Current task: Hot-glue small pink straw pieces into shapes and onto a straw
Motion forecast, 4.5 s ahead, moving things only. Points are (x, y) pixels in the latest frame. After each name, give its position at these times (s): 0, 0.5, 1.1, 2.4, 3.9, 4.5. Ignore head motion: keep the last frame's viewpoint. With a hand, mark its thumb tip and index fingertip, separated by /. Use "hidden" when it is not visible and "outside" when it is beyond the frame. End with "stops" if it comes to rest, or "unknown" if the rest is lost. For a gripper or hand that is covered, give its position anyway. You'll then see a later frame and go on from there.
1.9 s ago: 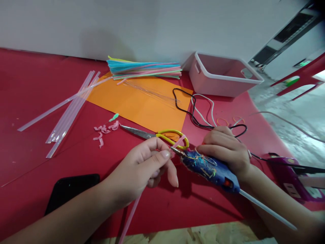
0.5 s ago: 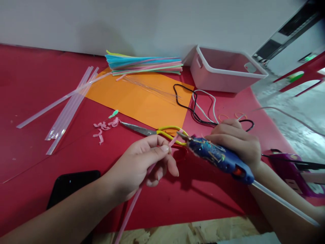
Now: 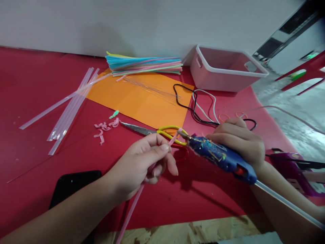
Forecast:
blue hot glue gun: (222, 157) (225, 149) (215, 163) (222, 158) (228, 146) (243, 137)
pink plastic straw: (144, 182) (145, 180) (165, 148) (166, 147) (167, 146) (174, 153)
left hand: (171, 145)/(164, 153) (174, 146)/(165, 153) (167, 154)/(163, 157) (163, 152)/(162, 156) (167, 152)/(163, 156) (173, 151)/(173, 150)
right hand: (209, 147)/(204, 145) (212, 143)/(209, 142) (205, 149)/(201, 148) (210, 149)/(205, 147) (208, 141)/(212, 139) (200, 140)/(210, 139)

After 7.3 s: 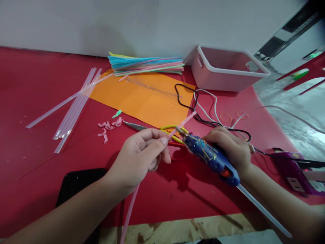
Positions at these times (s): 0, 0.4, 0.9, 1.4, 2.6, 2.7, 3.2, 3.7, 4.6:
blue hot glue gun: (212, 158) (212, 153) (204, 159) (204, 161) (207, 160) (207, 160) (223, 157) (212, 159) (209, 159)
pink plastic straw: (140, 181) (142, 177) (141, 178) (142, 178) (143, 175) (143, 175) (148, 167) (153, 169) (145, 173)
left hand: (167, 138)/(167, 143) (168, 136)/(165, 142) (169, 137)/(168, 140) (168, 138)/(167, 140) (169, 142)/(174, 138) (169, 141)/(174, 137) (169, 136)/(159, 137) (173, 140)/(168, 142) (171, 139)/(171, 142)
right hand: (204, 145)/(202, 149) (205, 144)/(203, 146) (199, 148)/(196, 147) (200, 149)/(195, 149) (201, 148)/(196, 149) (201, 147)/(197, 149) (210, 141)/(210, 145) (203, 147)/(203, 148) (202, 147)/(199, 148)

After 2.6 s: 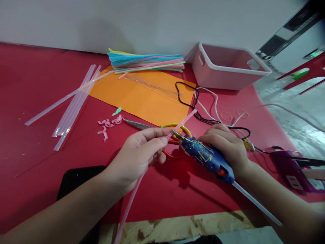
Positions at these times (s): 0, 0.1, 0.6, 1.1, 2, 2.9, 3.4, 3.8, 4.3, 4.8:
blue hot glue gun: (207, 158) (208, 157) (223, 154) (213, 157) (209, 157) (211, 154) (213, 149) (218, 157) (211, 158) (211, 150)
pink plastic straw: (143, 172) (143, 172) (149, 165) (153, 166) (146, 170) (145, 169) (144, 170) (142, 174) stops
left hand: (169, 139)/(174, 135) (170, 138)/(175, 134) (170, 133)/(159, 134) (173, 138)/(168, 139) (171, 137)/(171, 139) (170, 137)/(172, 137) (170, 138)/(172, 137) (171, 140)/(169, 141) stops
right hand: (202, 146)/(197, 147) (202, 145)/(197, 146) (211, 139)/(211, 143) (204, 145)/(203, 146) (203, 145)/(199, 146) (203, 143)/(202, 144) (208, 139)/(205, 142) (209, 144)/(206, 146) (203, 149)/(199, 146) (206, 142)/(203, 142)

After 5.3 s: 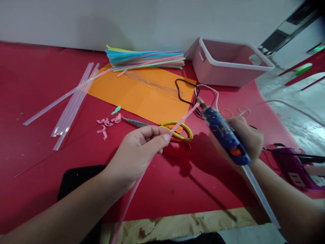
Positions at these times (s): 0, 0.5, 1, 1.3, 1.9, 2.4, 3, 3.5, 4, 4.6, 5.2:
blue hot glue gun: (225, 134) (210, 158) (211, 149) (213, 145) (214, 159) (212, 154) (213, 148) (213, 153) (223, 159) stops
pink plastic straw: (144, 171) (144, 171) (144, 172) (145, 171) (144, 172) (144, 172) (144, 172) (144, 172) (141, 181) (138, 187) (138, 187)
right hand: (213, 129)/(213, 132) (203, 146)/(199, 145) (207, 140)/(201, 141) (209, 137)/(203, 138) (204, 150)/(198, 148) (205, 146)/(199, 146) (208, 140)/(202, 141) (205, 144)/(201, 144) (207, 144)/(206, 148) (207, 142)/(210, 148) (207, 142)/(212, 149)

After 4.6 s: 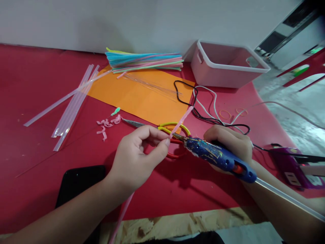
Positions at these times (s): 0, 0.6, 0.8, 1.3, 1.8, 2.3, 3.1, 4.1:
blue hot glue gun: (219, 159) (220, 159) (220, 158) (224, 156) (217, 159) (220, 151) (222, 157) (218, 157)
pink plastic straw: (137, 186) (137, 186) (137, 186) (140, 178) stops

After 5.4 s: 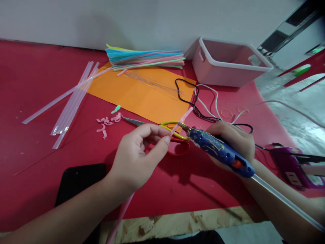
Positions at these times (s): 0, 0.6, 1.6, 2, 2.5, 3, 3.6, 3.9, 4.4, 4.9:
blue hot glue gun: (220, 151) (224, 142) (220, 152) (220, 155) (220, 157) (220, 161) (221, 158) (221, 155) (225, 153) (218, 159)
left hand: (170, 137)/(167, 137) (169, 137)/(167, 136) (169, 137)/(168, 136) (171, 136)/(168, 137) (173, 137)/(169, 138) (175, 139)/(170, 140) (174, 139)/(170, 140) (175, 139)/(171, 141) (169, 133)/(167, 140) (174, 135)/(175, 141)
right hand: (206, 140)/(205, 142) (206, 135)/(211, 138) (205, 140)/(207, 143) (205, 141)/(205, 145) (204, 143)/(204, 146) (204, 143)/(203, 146) (205, 143)/(204, 146) (205, 142)/(206, 144) (205, 139)/(207, 143) (203, 143)/(201, 145)

